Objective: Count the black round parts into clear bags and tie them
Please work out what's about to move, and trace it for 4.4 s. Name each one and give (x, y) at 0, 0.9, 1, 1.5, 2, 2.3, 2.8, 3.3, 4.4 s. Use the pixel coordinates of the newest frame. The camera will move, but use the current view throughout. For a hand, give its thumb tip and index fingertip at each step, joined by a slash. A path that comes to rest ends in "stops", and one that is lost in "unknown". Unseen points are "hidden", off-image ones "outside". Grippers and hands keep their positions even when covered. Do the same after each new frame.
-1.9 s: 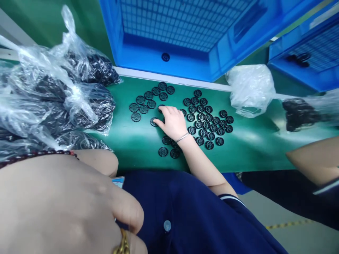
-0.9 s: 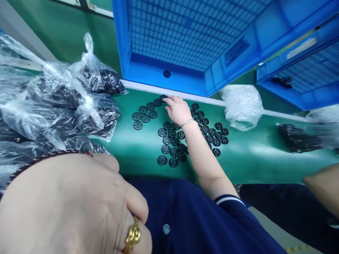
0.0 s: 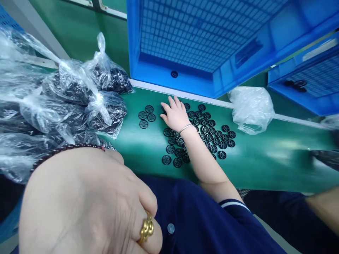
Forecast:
clear plastic bag: hidden hidden hidden (263, 116) (274, 119) (291, 143) (246, 140) (220, 156) (168, 151)
bundle of empty clear bags: (252, 109) (252, 109) (252, 109) (261, 102) (261, 104) (254, 109) stops
pile of black round parts: (188, 133) (195, 132) (197, 133) (205, 139) stops
right hand: (160, 114)/(159, 103) (145, 132)/(146, 115) (153, 131)/(155, 114) (260, 109)/(259, 110) (274, 122)/(271, 122) (294, 154)/(293, 146) (252, 149)/(251, 145) (261, 147)/(261, 141) (210, 170)/(204, 166)

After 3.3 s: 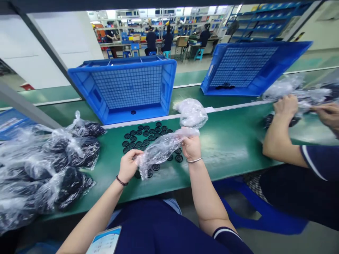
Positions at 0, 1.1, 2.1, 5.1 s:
clear plastic bag: (162, 150) (116, 156) (98, 193) (91, 161)
left hand: (142, 156)/(143, 154) (98, 165)/(96, 168) unknown
right hand: (177, 133)/(183, 129) (137, 156)/(136, 156) (130, 166)/(131, 166) unknown

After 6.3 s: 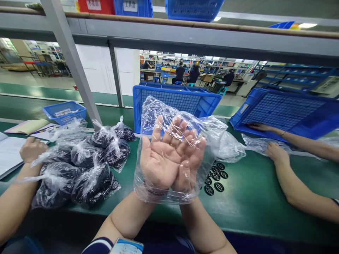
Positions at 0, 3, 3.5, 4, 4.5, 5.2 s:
clear plastic bag: (171, 150) (149, 189) (150, 184) (155, 184) (140, 176) (154, 184)
small stack of black round parts: hidden (176, 195) (180, 197) (151, 177) (142, 173) hidden
left hand: (142, 130)/(162, 112) (134, 182)/(143, 164) (136, 183)/(143, 161) (140, 181)/(150, 161) (122, 174)/(127, 152) (141, 181)/(148, 161)

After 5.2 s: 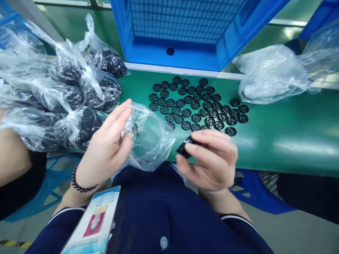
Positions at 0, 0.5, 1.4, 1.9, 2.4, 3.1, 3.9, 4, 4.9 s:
clear plastic bag: (148, 138) (124, 133) (146, 138) (136, 133) (143, 135) (146, 139) (147, 139) (147, 139) (140, 140)
small stack of black round parts: hidden (169, 134) (182, 139) hidden hidden hidden hidden hidden hidden
small stack of black round parts: hidden hidden hidden (187, 127) (179, 121) (186, 126) hidden hidden hidden
left hand: (130, 134)/(138, 106) (100, 126)/(99, 96) (127, 132)/(136, 107) (116, 125)/(116, 99) (122, 129)/(128, 103) (129, 133)/(135, 107) (129, 134)/(140, 107) (128, 134)/(138, 107) (120, 134)/(125, 107)
right hand: (171, 152)/(170, 140) (166, 134)/(168, 131) (167, 143)/(171, 129) (181, 128)/(189, 122) (178, 122)/(177, 116) (181, 131)/(183, 119) (182, 113)/(185, 105) (178, 113)/(178, 102) (178, 103)/(178, 93)

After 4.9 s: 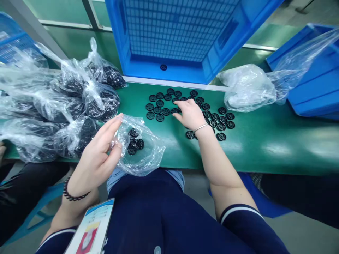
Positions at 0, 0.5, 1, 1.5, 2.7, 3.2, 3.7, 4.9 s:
clear plastic bag: (139, 146) (139, 148) (139, 149) (139, 151) (136, 150) (135, 150) (133, 148) (128, 135)
small stack of black round parts: (175, 111) (161, 110) (169, 128) hidden hidden hidden hidden hidden
small stack of black round parts: hidden hidden hidden (159, 118) (156, 127) hidden hidden hidden
right hand: (172, 112)/(172, 103) (165, 113)/(162, 108) (162, 130)/(161, 115) (156, 120)/(161, 114) (155, 128)/(153, 116) (146, 138)/(144, 127) (152, 116)/(154, 111) unknown

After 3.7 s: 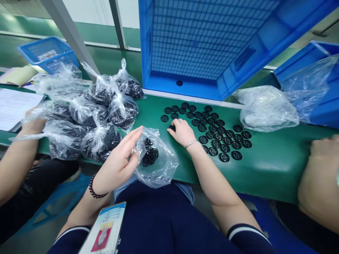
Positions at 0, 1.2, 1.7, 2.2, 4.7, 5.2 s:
clear plastic bag: (155, 158) (152, 145) (153, 156) (150, 155) (141, 153) hidden
left hand: (136, 150)/(146, 128) (138, 152)/(146, 128) (134, 148)/(143, 127) (133, 147)/(141, 125) (124, 146)/(130, 126) unknown

